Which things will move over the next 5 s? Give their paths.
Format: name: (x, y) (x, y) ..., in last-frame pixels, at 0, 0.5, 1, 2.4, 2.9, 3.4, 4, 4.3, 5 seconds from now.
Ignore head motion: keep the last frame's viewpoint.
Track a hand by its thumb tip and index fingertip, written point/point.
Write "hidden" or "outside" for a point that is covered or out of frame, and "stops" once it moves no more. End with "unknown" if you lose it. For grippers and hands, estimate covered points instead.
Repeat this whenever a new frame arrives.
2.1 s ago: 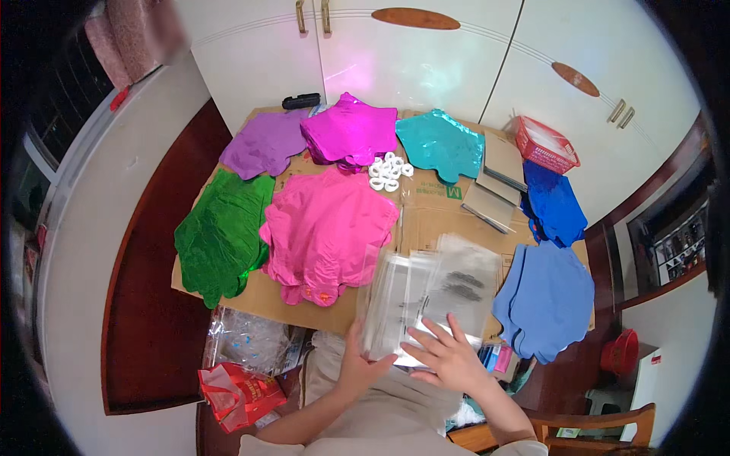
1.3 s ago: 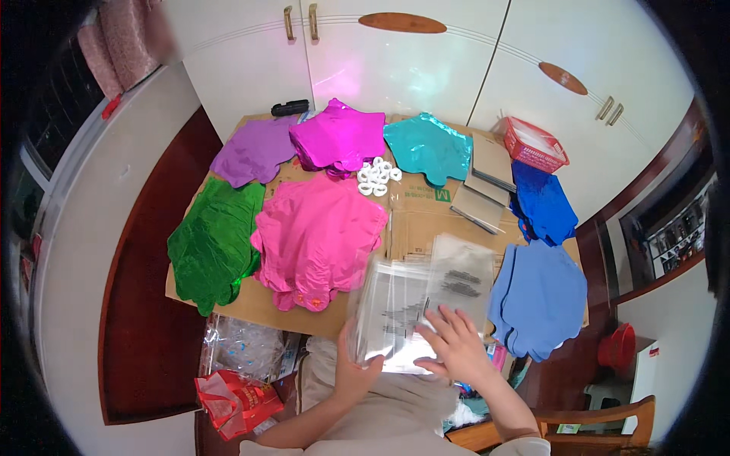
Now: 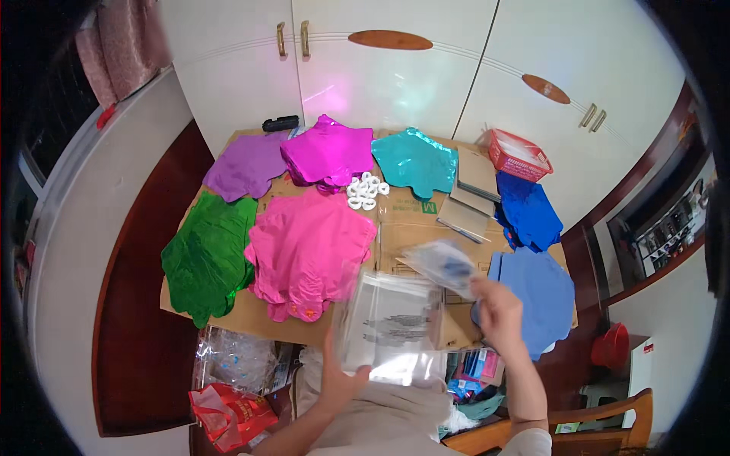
stack of clear plastic bags: (395, 321) (364, 334) (356, 331) (376, 307) (388, 299) (389, 303) (406, 278) (404, 301) (408, 290)
left hand: (368, 366)/(331, 326) (316, 351)/(288, 332) (332, 363)/(329, 347) (334, 333)/(351, 317) (356, 306)/(343, 280) (361, 318)/(358, 307) (370, 288)/(366, 280) (373, 316)/(371, 298) (369, 299)/(354, 272)
right hand: (485, 299)/(476, 290) (429, 322)/(420, 325) (416, 322)/(402, 325) (421, 313)/(415, 258) (420, 309)/(420, 294) (417, 314)/(417, 301) (446, 295)/(472, 283) (446, 301)/(447, 287) (442, 311)/(443, 297)

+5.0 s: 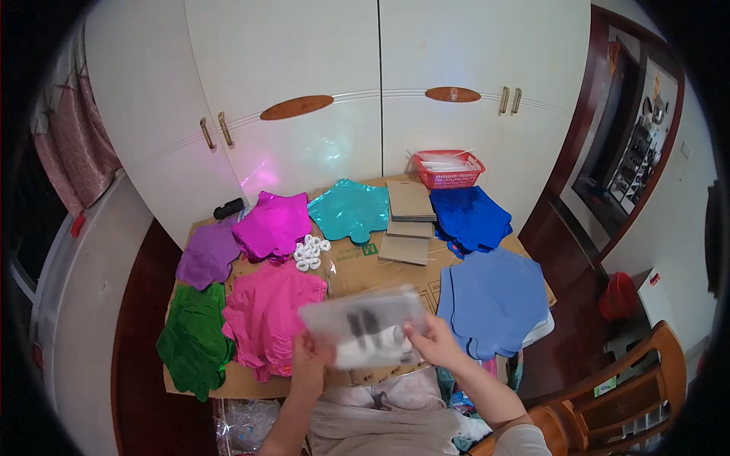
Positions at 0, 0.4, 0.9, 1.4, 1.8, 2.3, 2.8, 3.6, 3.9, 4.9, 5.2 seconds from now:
stack of clear plastic bags: (365, 328) (358, 351) (357, 356) (359, 356) (358, 351) (376, 313) (377, 313) (387, 305) (387, 210) (409, 198) (405, 198)
left hand: (333, 345)/(316, 325) (349, 376)/(350, 360) (355, 383)/(350, 365) (363, 397)/(346, 362) (357, 387)/(341, 355) (342, 342)/(359, 310) (344, 330)/(334, 295) (346, 329)/(349, 315) (366, 237)/(364, 221) (409, 209)/(408, 213) (343, 201)/(339, 192)
right hand: (402, 337)/(400, 324) (384, 390)/(376, 376) (388, 380)/(381, 371) (393, 381)/(387, 373) (400, 350)/(403, 326) (401, 308)/(396, 275) (403, 310)/(400, 296) (407, 298)/(400, 285) (447, 217)/(450, 214) (429, 237)/(432, 234) (378, 295)/(367, 277)

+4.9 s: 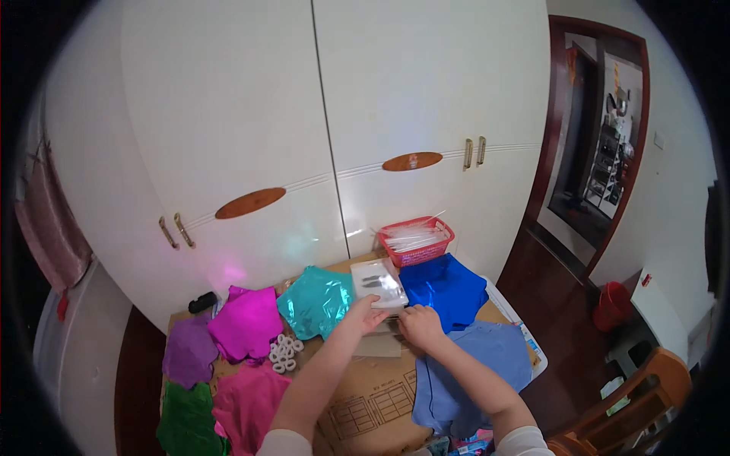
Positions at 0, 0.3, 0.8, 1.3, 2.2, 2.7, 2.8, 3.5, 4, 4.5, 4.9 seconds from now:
pink star foil balloon: (249, 401) (249, 401) (249, 401) (249, 401) (249, 401) (258, 409) (259, 409) (271, 386) (328, 337) (357, 405) (366, 405)
left hand: (378, 296)/(379, 297) (306, 313)/(302, 299) unknown
right hand: (402, 323)/(405, 320) (350, 404)/(337, 390) unknown

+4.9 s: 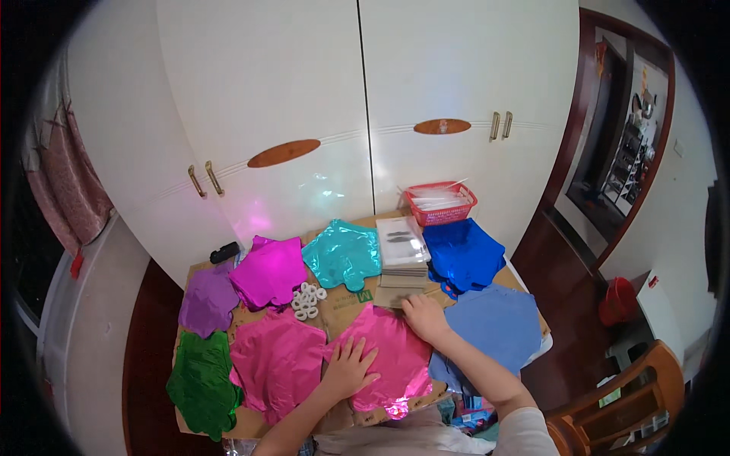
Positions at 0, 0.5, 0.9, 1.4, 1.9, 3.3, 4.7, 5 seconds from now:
left hand: (379, 376)/(376, 349) (381, 371)/(376, 345) (384, 321)/(384, 303) (376, 280)/(377, 275) (387, 272)/(373, 262) (368, 288)/(371, 289) (385, 274)/(378, 276) (382, 283)/(378, 284)
right hand: (407, 312)/(407, 306) (403, 300)/(408, 299) (400, 290)/(406, 279) (407, 290)/(412, 277) (403, 296)/(410, 275) (411, 283)/(402, 274) (427, 264)/(427, 263) (427, 280)/(428, 278)

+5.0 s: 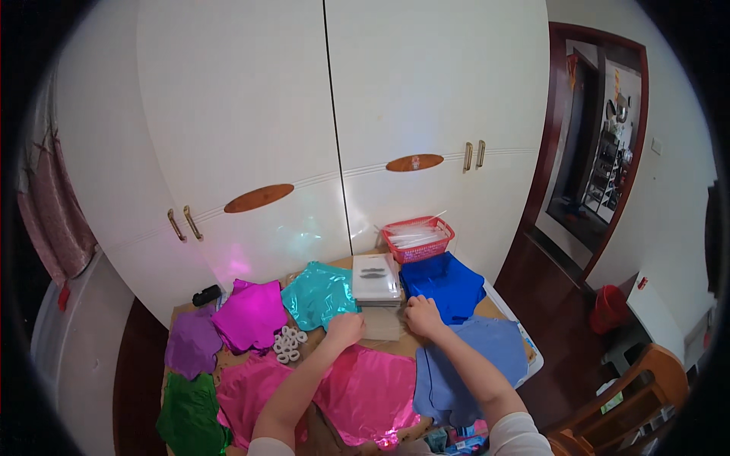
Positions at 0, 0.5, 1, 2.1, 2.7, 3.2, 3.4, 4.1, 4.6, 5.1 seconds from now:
light blue star foil balloon: (479, 360) (479, 360) (479, 360) (482, 360) (548, 311) (445, 275) (445, 286) (452, 286) (457, 285) (466, 286)
left hand: (362, 323)/(359, 324) (359, 344)/(360, 331) (354, 344)/(349, 335) (439, 402)/(441, 391) (443, 397)/(456, 384) (435, 390)/(440, 372) (415, 346)/(415, 326) (427, 316)/(431, 304) (422, 318)/(427, 303) (426, 309)/(426, 303)
right hand: (407, 318)/(409, 316) (406, 321)/(405, 320) (405, 337)/(404, 329) (454, 392)/(460, 392) (584, 277)/(589, 270) (420, 311)/(423, 306) (425, 304)/(431, 303) (485, 267)/(485, 272) (429, 299)/(438, 300) (439, 290)/(443, 295)

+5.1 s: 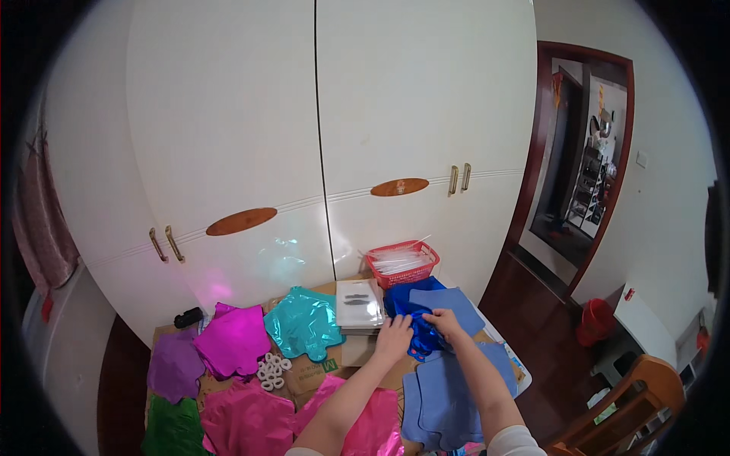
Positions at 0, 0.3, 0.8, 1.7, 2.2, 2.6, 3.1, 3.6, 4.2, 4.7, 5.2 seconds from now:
light blue star foil balloon: (448, 310) (445, 281) (434, 214) (302, 318) (307, 313) (284, 297) (250, 270) (240, 335) (239, 332) (213, 317) (182, 297)
dark blue star foil balloon: (420, 308) (438, 300) (405, 211) (261, 320) (245, 302) (230, 284) (210, 257) (198, 343) (197, 338) hidden hidden
teal star foil balloon: (305, 323) (305, 323) (305, 323) (305, 323) (283, 332) (320, 280) hidden hidden hidden hidden hidden
magenta star foil balloon: (233, 340) (233, 340) (233, 340) (233, 340) (233, 340) (233, 340) (233, 340) (233, 340) (220, 332) (249, 304) hidden
left hand: (409, 335)/(408, 329) (404, 337)/(404, 331) (403, 342)/(401, 331) (278, 361)/(275, 354) (288, 348)/(286, 343) (302, 349)/(290, 334) (272, 359)/(265, 355) (224, 383)/(219, 381) (226, 371)/(221, 363) (234, 371)/(224, 361) (222, 384)/(211, 372)
right hand: (421, 315)/(426, 320) (473, 295)/(474, 296) (403, 252)/(401, 247) (298, 355)/(301, 350) (298, 337)/(307, 336) (346, 269)/(349, 272) (239, 307)/(231, 303) (240, 372)/(242, 368) (232, 365)/(238, 359) (271, 289)/(273, 291) (188, 329)/(182, 326)

